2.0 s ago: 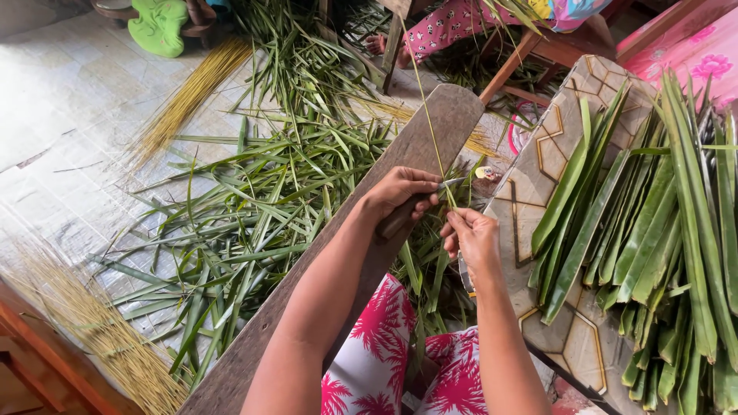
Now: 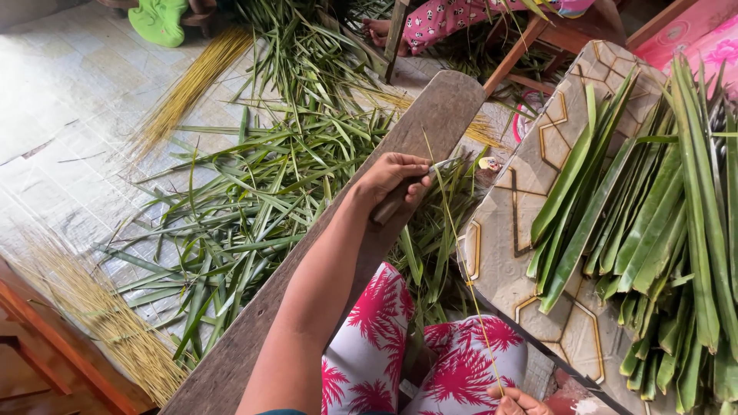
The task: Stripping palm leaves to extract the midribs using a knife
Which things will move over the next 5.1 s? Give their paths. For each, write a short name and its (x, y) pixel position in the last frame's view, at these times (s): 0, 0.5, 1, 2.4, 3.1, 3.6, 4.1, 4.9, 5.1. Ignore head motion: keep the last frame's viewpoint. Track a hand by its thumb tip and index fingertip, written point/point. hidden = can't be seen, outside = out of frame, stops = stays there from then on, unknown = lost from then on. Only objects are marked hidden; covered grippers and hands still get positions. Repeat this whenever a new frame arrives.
thin yellow-green palm midrib: (464, 259) (486, 300) (500, 235) (436, 143) (469, 238) (514, 216) (559, 192) (438, 116) (434, 121)
left hand: (424, 166)/(431, 166) (424, 166)/(430, 160) (419, 159)/(426, 150) (434, 180)/(446, 175) (425, 170)/(437, 164) (416, 157)/(423, 147) (413, 153)/(420, 145) (430, 169)/(440, 161) (432, 173)/(443, 166)

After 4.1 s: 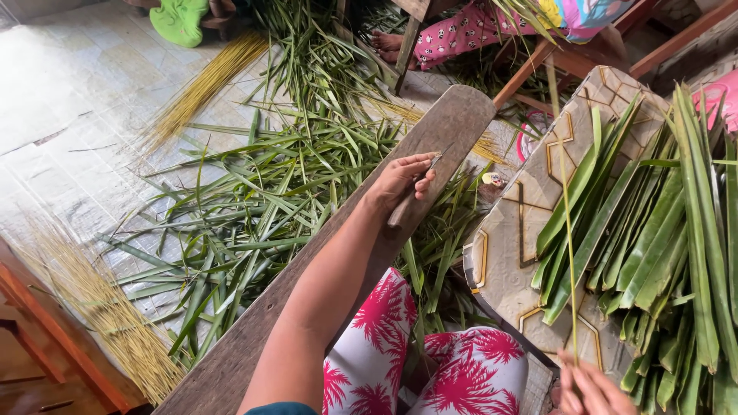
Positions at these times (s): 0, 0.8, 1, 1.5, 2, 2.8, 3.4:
wooden-handled knife: (414, 188) (427, 198) (430, 200) (434, 207) (435, 205) (430, 202) (429, 198)
thin yellow-green palm midrib: (566, 207) (453, 127) (450, 131) (451, 131) (450, 132) (443, 136) (445, 135)
left hand: (427, 161)/(434, 154) (443, 178)/(453, 170) (445, 181)/(456, 176) (452, 188)/(462, 181) (451, 188)/(459, 183) (449, 185)/(455, 181) (447, 181)/(451, 178)
right hand: (577, 379)/(560, 355) (469, 186)/(463, 185) (473, 186)/(466, 187) (474, 191)/(469, 191) (470, 190)/(467, 190) (467, 190)/(467, 192) (469, 208)/(466, 209)

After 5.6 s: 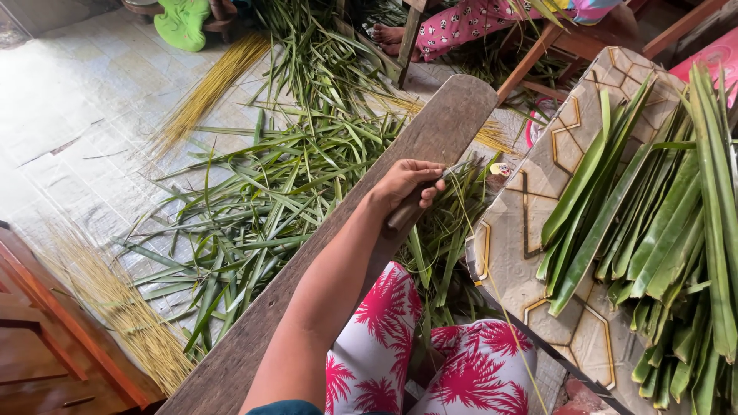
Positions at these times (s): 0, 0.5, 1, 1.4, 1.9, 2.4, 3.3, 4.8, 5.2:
wooden-handled knife: (422, 194) (416, 187) (426, 229) hidden hidden hidden hidden hidden hidden
thin yellow-green palm midrib: (498, 300) (512, 225) (527, 141) (540, 66) (515, 77) (522, 74) (525, 75) (383, 163) (385, 162)
left hand: (438, 171)/(444, 167) (431, 162)/(436, 157) (453, 188)/(458, 194) (456, 221)/(454, 225) (453, 228)/(466, 224) (447, 241)/(445, 241) (441, 234)/(438, 240) (454, 237)/(455, 230) (452, 241)/(454, 232)

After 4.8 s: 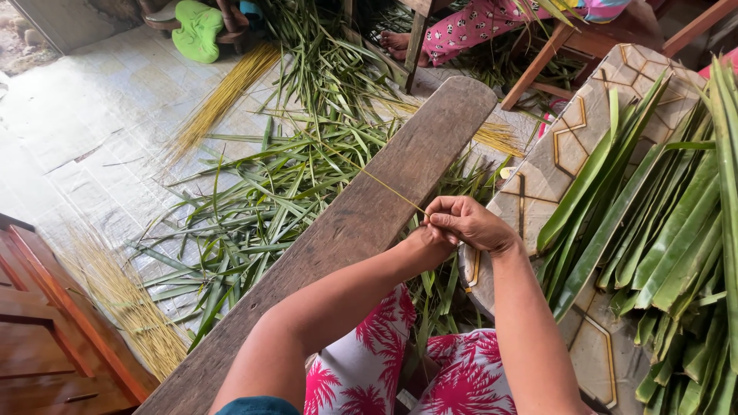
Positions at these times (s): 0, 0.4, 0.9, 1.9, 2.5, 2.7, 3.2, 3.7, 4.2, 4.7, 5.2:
wooden-handled knife: hidden hidden hidden hidden hidden (405, 253) (404, 251) (399, 250) (405, 196) (393, 195) (395, 198)
thin yellow-green palm midrib: (367, 172) (369, 171) (485, 82) (544, 84) (547, 88) (564, 83) (574, 81) (561, 81) (465, 84) (390, 120) (382, 111)
left hand: (448, 243)/(449, 236) (447, 248)/(449, 238) (433, 247)/(432, 253) (448, 225)/(445, 231) (445, 233)/(452, 226) (443, 237)/(456, 226) (449, 243)/(465, 225) (442, 237)/(449, 217) (414, 177)/(424, 175) (403, 176)/(415, 161) (405, 181)/(416, 170)
right hand: (431, 217)/(427, 219) (430, 216)/(426, 217) (479, 172)/(472, 171) (518, 165)/(511, 163) (521, 168)/(514, 166) (529, 169)/(522, 165) (534, 168)/(527, 164) (529, 169)/(522, 165) (486, 176)/(477, 176) (442, 197)/(440, 196) (439, 195)/(436, 195)

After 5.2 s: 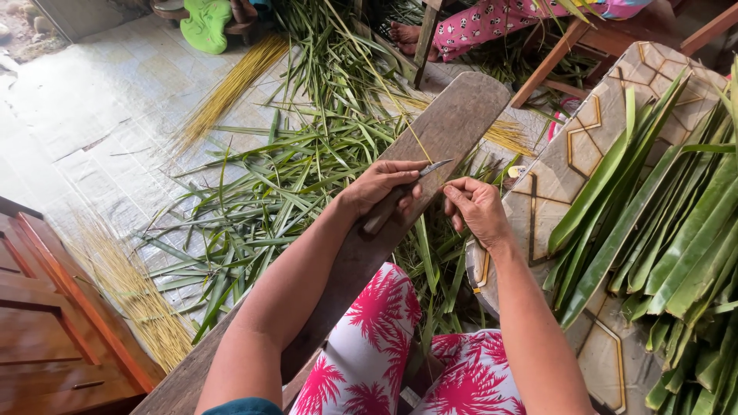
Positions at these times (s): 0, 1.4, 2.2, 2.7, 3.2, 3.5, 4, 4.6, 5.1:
wooden-handled knife: (402, 190) (402, 194) (396, 187) (373, 166) (388, 188) (395, 194) (378, 177) (374, 173) (383, 179)
thin yellow-green palm midrib: (392, 101) (387, 103) (385, 103) (376, 112) (382, 107) stops
left hand: (412, 174)/(425, 162) (415, 177)/(428, 169) (408, 168)/(417, 159) (381, 145)/(387, 134) (404, 171)/(417, 160) (410, 179)/(423, 170) (391, 155)/(399, 145) (383, 148)/(391, 136) (396, 159)/(405, 148)

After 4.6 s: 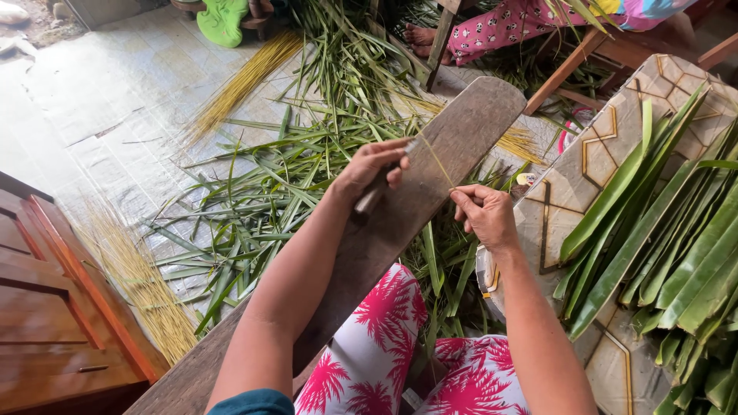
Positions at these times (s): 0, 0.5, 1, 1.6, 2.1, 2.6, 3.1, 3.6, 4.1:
wooden-handled knife: (386, 173) (395, 179) (368, 156) (333, 143) (287, 136) (339, 149) (421, 189) (386, 166) (338, 145)
thin yellow-green palm midrib: (400, 106) (397, 107) (379, 118) (365, 127) (386, 159) (434, 111) (403, 116) (396, 118) (374, 129)
left hand: (397, 149)/(405, 137) (410, 159)/(419, 149) (377, 133)/(384, 121) (333, 117)/(336, 104) (280, 111)/(280, 98) (344, 118)/(349, 105) (434, 172)/(443, 163) (400, 142)/(405, 132) (342, 118)/(344, 108)
right hand: (455, 194)/(452, 190) (452, 195)/(451, 192) (451, 203)/(450, 197) (464, 214)/(460, 207) (503, 226)/(497, 222) (499, 195)/(499, 189) (463, 190)/(463, 185) (460, 194)/(458, 188) (462, 201)/(459, 195)

